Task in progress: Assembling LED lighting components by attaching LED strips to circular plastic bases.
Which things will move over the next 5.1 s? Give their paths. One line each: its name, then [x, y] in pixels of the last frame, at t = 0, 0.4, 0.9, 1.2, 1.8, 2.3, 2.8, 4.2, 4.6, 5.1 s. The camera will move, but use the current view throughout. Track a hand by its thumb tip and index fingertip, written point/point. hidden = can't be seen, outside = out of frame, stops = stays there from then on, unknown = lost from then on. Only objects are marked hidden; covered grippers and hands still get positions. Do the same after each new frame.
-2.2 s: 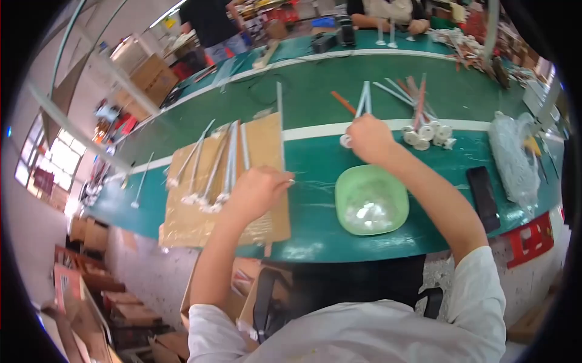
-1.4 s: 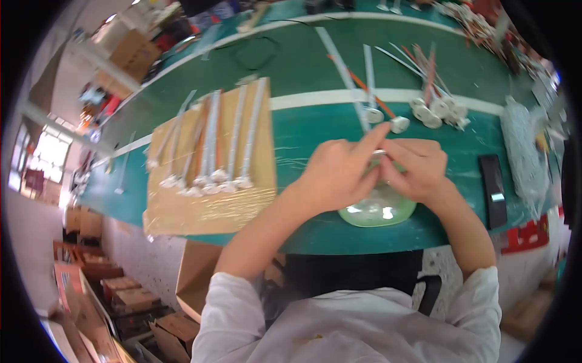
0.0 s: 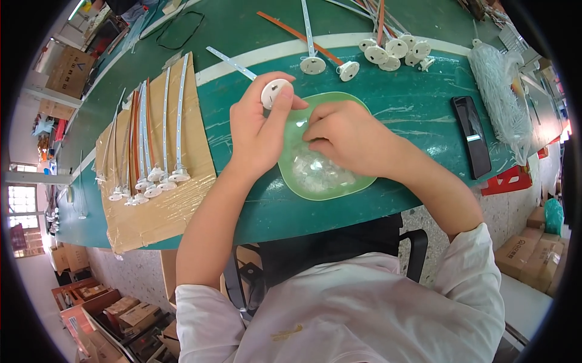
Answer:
LED strip with round white base: [247, 74] [241, 75] [242, 82] [240, 67] [256, 71] [253, 70] [206, 70] [181, 122] stops
LED strip with round white base: [308, 32] [308, 32] [308, 32] [308, 32] [308, 32] [308, 32] [308, 32] [242, 63] [246, 58] [240, 67]
left hand: [288, 85]/[292, 79] [274, 91]/[283, 44] [296, 116]/[294, 46] [290, 115]/[300, 49] [303, 116]/[312, 56] [300, 115]/[303, 53] [243, 81]/[244, 59] [301, 112]/[303, 77] [295, 111]/[304, 85] [305, 116]/[308, 65]
right hand: [318, 145]/[311, 137] [326, 108]/[328, 99] [323, 120]/[324, 110] [315, 124]/[316, 112] [319, 118]/[327, 114] [322, 113]/[326, 107] [337, 47]/[328, 40] [319, 100]/[316, 89] [337, 142]/[331, 133] [330, 109]/[330, 102]

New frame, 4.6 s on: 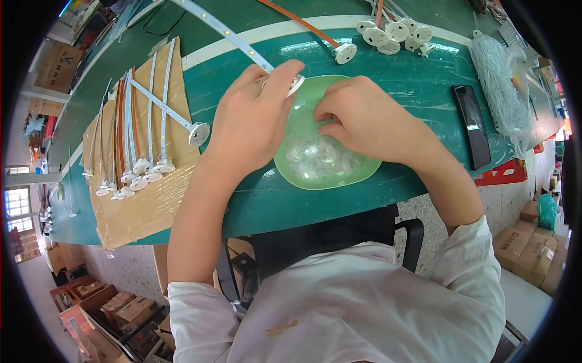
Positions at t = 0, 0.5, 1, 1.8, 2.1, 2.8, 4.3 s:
LED strip with round white base: [235, 38] [228, 45] [234, 75] [231, 68] [187, 70] [148, 82] [173, 93]
orange-backed LED strip with round white base: [305, 24] [305, 24] [305, 24] [305, 24] [305, 24] [325, 18] [205, 45]
left hand: [287, 94]/[297, 66] [298, 97]/[302, 43] [301, 98]/[302, 44] [297, 92]/[293, 38] [252, 62]/[255, 46] [212, 106]/[195, 113] [281, 80]/[286, 53]
right hand: [331, 127]/[325, 117] [326, 89]/[327, 82] [323, 89]/[322, 80] [324, 78]/[302, 72] [358, 42]/[345, 29] [347, 52]/[339, 36] [325, 137]/[321, 127]

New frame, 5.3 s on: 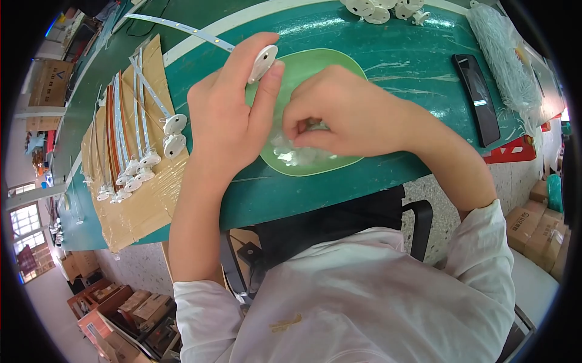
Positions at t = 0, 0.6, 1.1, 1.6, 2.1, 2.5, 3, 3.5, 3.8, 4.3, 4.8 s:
orange-backed LED strip with round white base: [200, 34] [230, 66] [224, 55] [209, 56] [200, 73] [198, 71] [204, 72] [195, 57] [166, 27] [167, 74] [123, 94]
left hand: [277, 68]/[273, 41] [280, 86]/[256, 36] [268, 70]/[240, 20] [278, 74]/[258, 13] [276, 79]/[257, 22] [270, 81]/[256, 25] [278, 88]/[268, 28] [277, 76]/[264, 32] [249, 66]/[244, 35] [211, 83]/[214, 73] [207, 93]/[193, 88]
right hand: [304, 138]/[301, 132] [304, 80]/[298, 75] [306, 44]/[294, 34] [306, 70]/[298, 56] [295, 91]/[290, 77] [297, 83]/[284, 69] [294, 82]/[289, 72] [295, 74]/[279, 73] [310, 45]/[306, 34] [321, 50]/[318, 38] [360, 9]/outside

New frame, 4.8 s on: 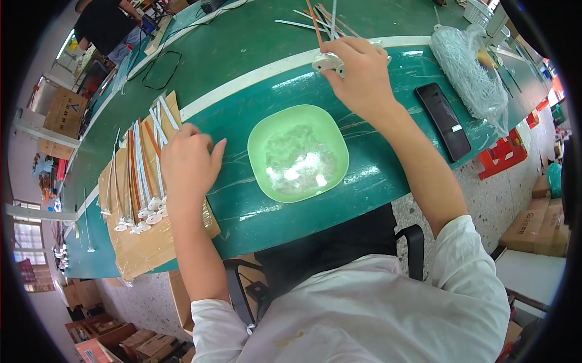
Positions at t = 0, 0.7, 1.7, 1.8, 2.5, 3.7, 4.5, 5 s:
orange-backed LED strip with round white base: [152, 141] [164, 163] stops
LED strip with round white base: [318, 34] [227, 115] [232, 122] [216, 116] [212, 119] [207, 110] [207, 139] [213, 141]
left hand: [219, 146]/[207, 141] [287, 159]/[288, 110] [283, 142]/[274, 108] [263, 133]/[260, 109] [261, 124]/[252, 109] [265, 134]/[254, 121] [262, 134]/[239, 81] [265, 139]/[260, 96]
right hand: [333, 68]/[326, 49] [280, 164]/[280, 139] [278, 134]/[275, 128] [283, 129]/[280, 122] [301, 162]/[297, 158] [282, 137]/[277, 130] [289, 126]/[287, 121] [282, 135]/[281, 129]

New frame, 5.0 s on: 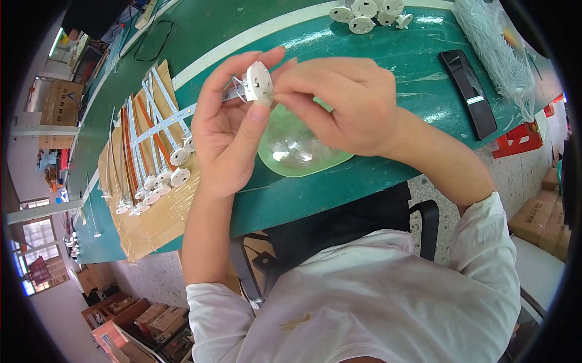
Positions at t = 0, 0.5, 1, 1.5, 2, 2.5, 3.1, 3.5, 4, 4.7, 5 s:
LED strip with round white base: [189, 111] [179, 90] [188, 69] [129, 47] [119, 132] [133, 144] stops
LED strip with round white base: hidden hidden hidden hidden hidden outside [248, 4] [238, 37] [240, 63] [226, 64] [188, 79]
left hand: [262, 102]/[253, 50] [264, 104]/[260, 58] [273, 94]/[277, 61] [193, 103]/[198, 81] [140, 163]/[137, 150] [137, 136]/[135, 123] [281, 103]/[257, 51] [293, 112]/[269, 51] [293, 113]/[284, 69] [280, 102]/[276, 65] [247, 83]/[242, 66]
right hand: [284, 96]/[281, 89] [283, 96]/[276, 93] [288, 93]/[280, 83] [310, 55]/[305, 48] outside [340, 13]/[341, 4] [300, 62]/[298, 46] [295, 94]/[289, 75] [291, 106]/[286, 92] [287, 95]/[278, 83] [306, 89]/[292, 84]

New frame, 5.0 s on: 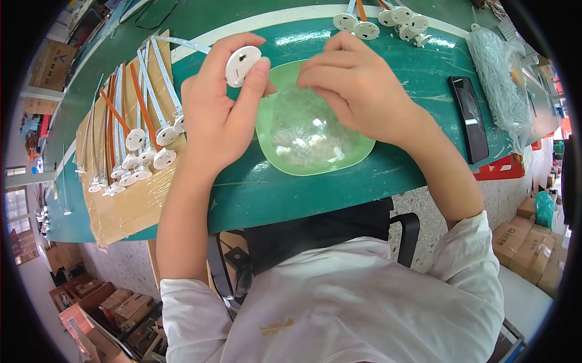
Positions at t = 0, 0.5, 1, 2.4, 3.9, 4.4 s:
LED strip with round white base: [200, 48] [203, 47] [241, 65] [221, 66] [224, 80] [226, 73]
left hand: [264, 65]/[262, 46] [272, 68]/[268, 56] [286, 88]/[275, 49] [288, 91]/[256, 44] [288, 100]/[285, 38] [290, 106]/[293, 45]
right hand: [321, 85]/[310, 77] [317, 107]/[312, 96] [312, 88]/[316, 79] [309, 91]/[309, 80] [298, 91]/[301, 84] [304, 94]/[305, 87]

